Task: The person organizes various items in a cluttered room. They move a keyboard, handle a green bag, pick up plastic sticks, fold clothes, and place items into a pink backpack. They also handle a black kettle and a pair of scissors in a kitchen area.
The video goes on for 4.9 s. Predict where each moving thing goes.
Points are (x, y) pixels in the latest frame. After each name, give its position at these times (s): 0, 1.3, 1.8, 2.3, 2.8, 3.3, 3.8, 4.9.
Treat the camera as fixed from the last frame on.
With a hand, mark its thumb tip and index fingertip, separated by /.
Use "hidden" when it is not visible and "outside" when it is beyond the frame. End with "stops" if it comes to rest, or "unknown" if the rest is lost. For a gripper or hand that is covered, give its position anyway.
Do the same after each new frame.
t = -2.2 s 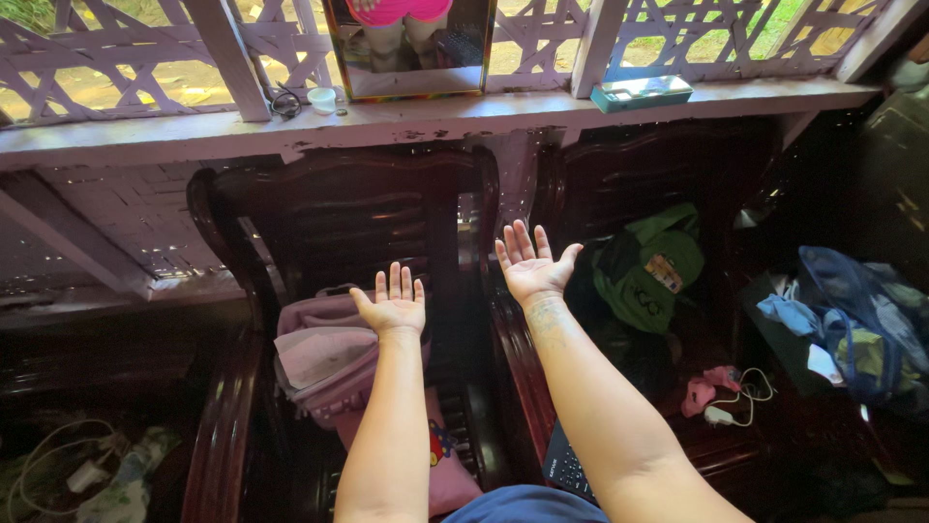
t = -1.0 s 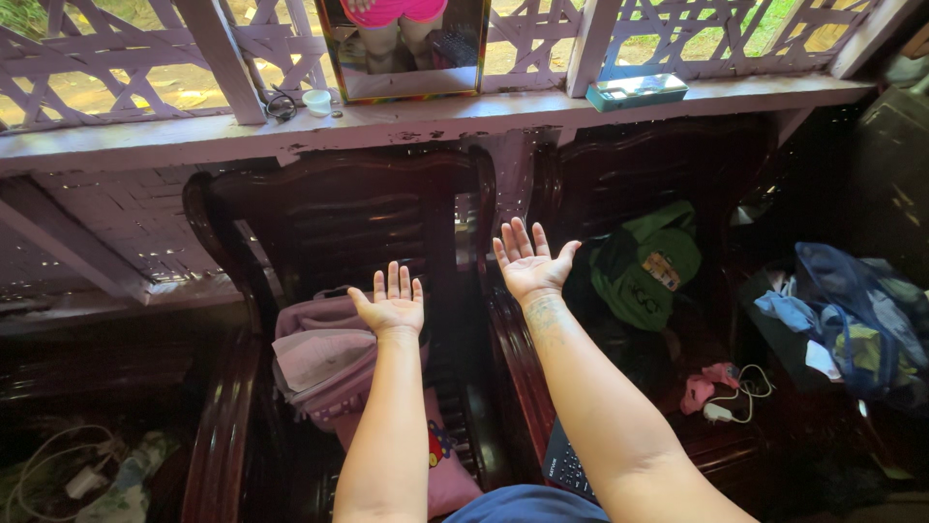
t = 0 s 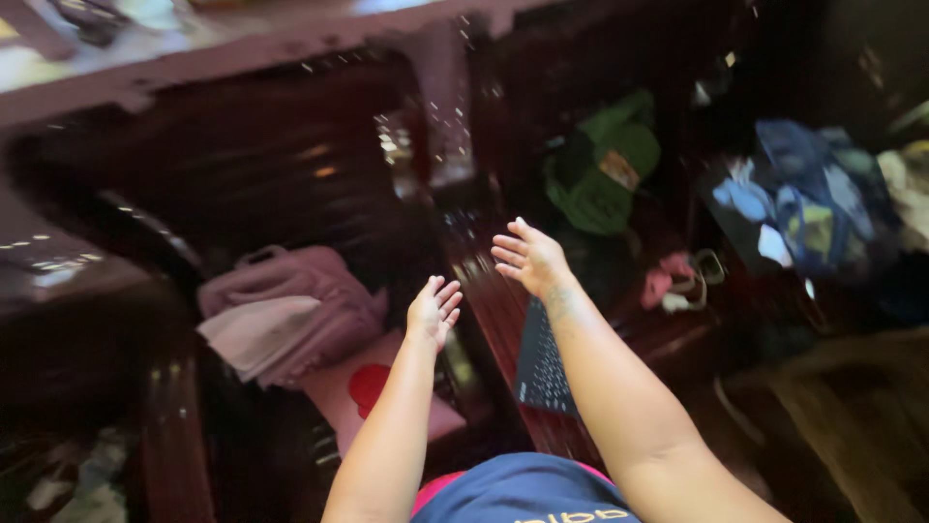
black keyboard: (549, 360) (554, 357) (605, 331) (691, 341) (852, 334) (907, 245) (869, 75) outside
left hand: (431, 279)/(443, 277) (528, 390)/(532, 384) (583, 313)/(586, 312) (666, 286)/(669, 280) (847, 337)/(843, 318) (889, 207)/(886, 197) (855, 47)/(858, 35) outside
right hand: (522, 219)/(508, 225) (601, 322)/(586, 320) (696, 313)/(669, 309) (922, 393)/(843, 352) outside outside outside outside

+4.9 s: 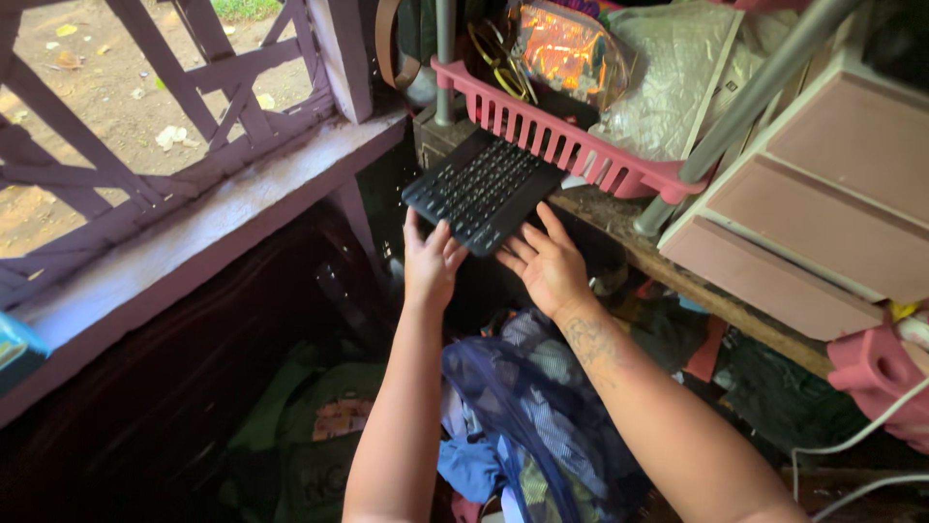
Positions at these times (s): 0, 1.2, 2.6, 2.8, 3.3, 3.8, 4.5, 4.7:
green backpack: (316, 433) (316, 433) (321, 432) (333, 434) (314, 464) outside outside outside
left hand: (445, 222)/(418, 197) (337, 424)/(328, 413) (317, 430)/(317, 418) (256, 446)/(252, 439) outside outside outside outside
right hand: (532, 231)/(538, 203) (485, 346)/(472, 328) (358, 416)/(372, 387) (367, 401)/(387, 368) (344, 435)/(343, 402) outside outside outside

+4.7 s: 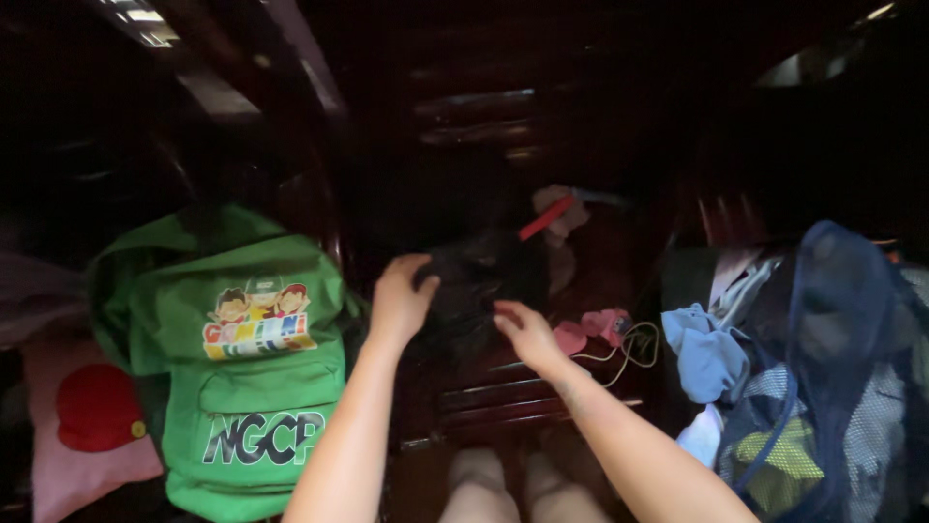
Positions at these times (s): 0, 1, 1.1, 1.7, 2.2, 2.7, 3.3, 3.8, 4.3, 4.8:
black plastic parcel: (467, 298) (555, 366) (561, 375) (239, 371) (246, 360) stops
red plastic stick: (544, 219) (544, 219) (544, 219) (544, 219) (544, 219) (493, 303) (499, 302) (557, 318) (429, 336) (185, 373)
blue plastic stick: (599, 198) (599, 198) (599, 198) (599, 198) (599, 198) (599, 198) (615, 201) (606, 278) (486, 332) (217, 413)
left hand: (433, 281)/(423, 256) (555, 416)/(547, 398) (532, 448)/(524, 410) (192, 478)/(156, 413) (479, 345)/(480, 328) (480, 328)/(480, 308) (473, 317)/(476, 307) (526, 352)/(527, 342) (431, 381)/(433, 367) (74, 496)/(114, 439)
right hand: (497, 320)/(498, 304) (599, 337)/(557, 339) (606, 346)/(555, 341) (304, 412)/(306, 351) (522, 328)/(520, 317) (573, 234)/(568, 230) (597, 198)/(584, 196) (592, 338)/(576, 312) outside outside

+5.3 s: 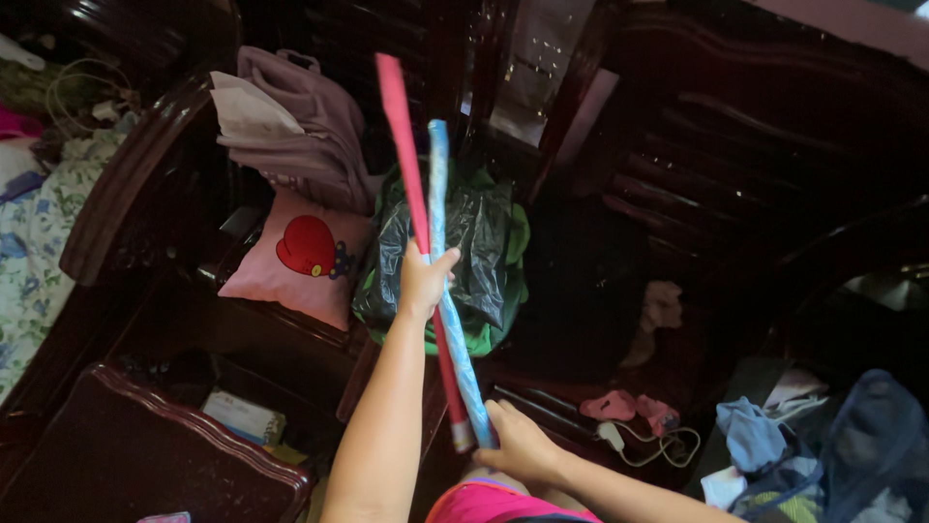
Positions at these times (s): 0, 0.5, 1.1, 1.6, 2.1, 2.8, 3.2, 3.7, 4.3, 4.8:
red plastic stick: (424, 254) (437, 274) (436, 266) (446, 227) stops
blue plastic stick: (444, 291) (451, 291) (433, 287) (412, 257) stops
black fabric bag: (584, 291) (584, 291) (584, 291) (584, 291) (584, 291) (584, 291) (576, 295) (574, 309) (550, 393) (589, 341)
pale pinkish-white cloth: (662, 305) (662, 305) (662, 305) (662, 305) (662, 305) (662, 305) (662, 305) (662, 305) (677, 320) (677, 381)
left hand: (458, 250)/(439, 240) (466, 294)/(435, 257) (481, 304)/(479, 285) (622, 369)/(627, 359) (641, 395)/(643, 385) (576, 271)/(566, 246) (586, 261)/(601, 222) (585, 293)/(587, 291) (567, 392)/(561, 394) (607, 316)/(612, 314)
right hand: (477, 456)/(485, 428) (439, 420)/(450, 375) (514, 403)/(510, 390) (603, 433)/(599, 427) (620, 423)/(611, 418) (616, 270)/(624, 261) (615, 277)/(633, 269) (663, 314)/(665, 310) (708, 337)/(720, 339) (668, 353)/(679, 301)

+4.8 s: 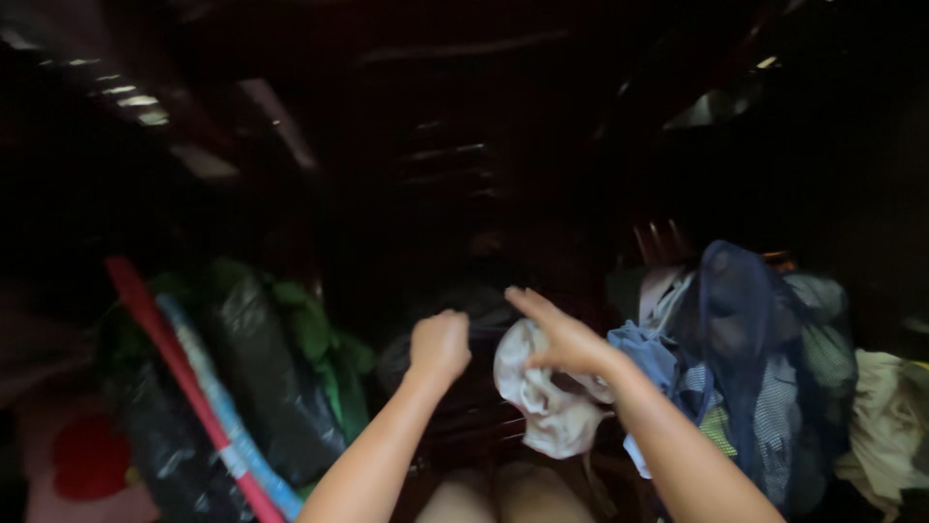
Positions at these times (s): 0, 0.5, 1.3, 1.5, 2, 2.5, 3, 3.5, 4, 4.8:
black fabric bag: (472, 341) (436, 305) (415, 252) (419, 235) (411, 241) stops
pale pinkish-white cloth: (549, 392) (514, 332) (500, 273) (482, 209) (535, 282) (776, 445) (868, 485) (908, 473) hidden hidden
blue mesh laundry bag: (762, 370) (762, 370) (762, 370) (762, 370) (762, 370) (762, 370) (720, 358) (833, 418) (826, 335) (788, 367)
left hand: (456, 343)/(460, 336) (414, 288)/(420, 269) (339, 225)/(331, 199) (331, 195)/(345, 165) (509, 311)/(487, 226) (740, 475)/(747, 402) (766, 446)/(704, 381) outside outside (775, 492)/(773, 478)
right hand: (528, 360)/(509, 295) (517, 268)/(502, 248) (487, 200)/(498, 181) (479, 147)/(488, 124) (562, 203)/(549, 202) (832, 460)/(804, 418) (870, 484)/(868, 460) (904, 465)/(895, 444) (838, 421)/(819, 400) (780, 485)/(786, 489)

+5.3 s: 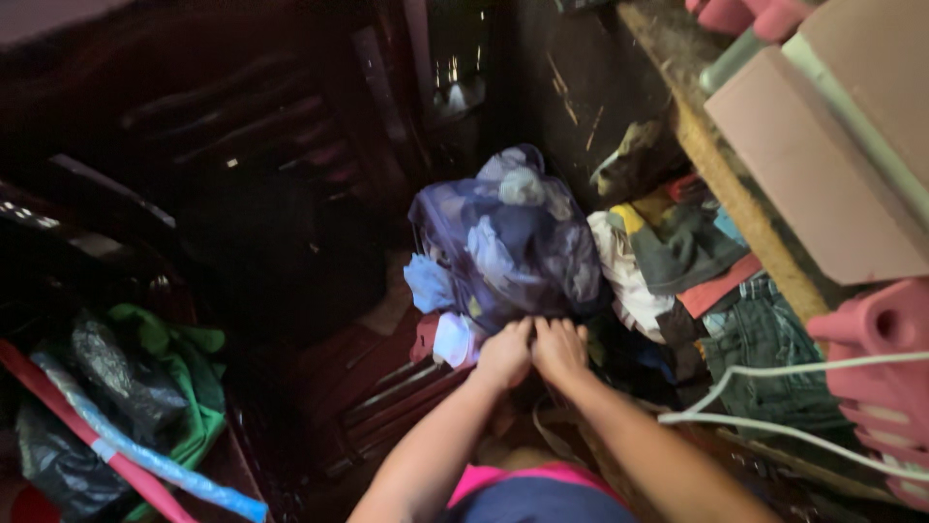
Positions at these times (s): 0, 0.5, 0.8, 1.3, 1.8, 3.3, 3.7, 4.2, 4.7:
white bottle with pink cap: hidden hidden hidden (595, 363) outside hidden hidden hidden hidden
left hand: (527, 345)/(529, 322) (539, 336)/(541, 331) (547, 332)/(536, 331) (579, 387)/(594, 351) outside outside (324, 203)/(308, 186) (369, 332)/(365, 321) (354, 391)/(358, 380)
right hand: (537, 337)/(538, 322) (553, 317)/(553, 298) (566, 308)/(558, 301) (601, 372)/(613, 327) outside outside (388, 284)/(382, 250) (392, 353)/(400, 335) (403, 366)/(405, 359)

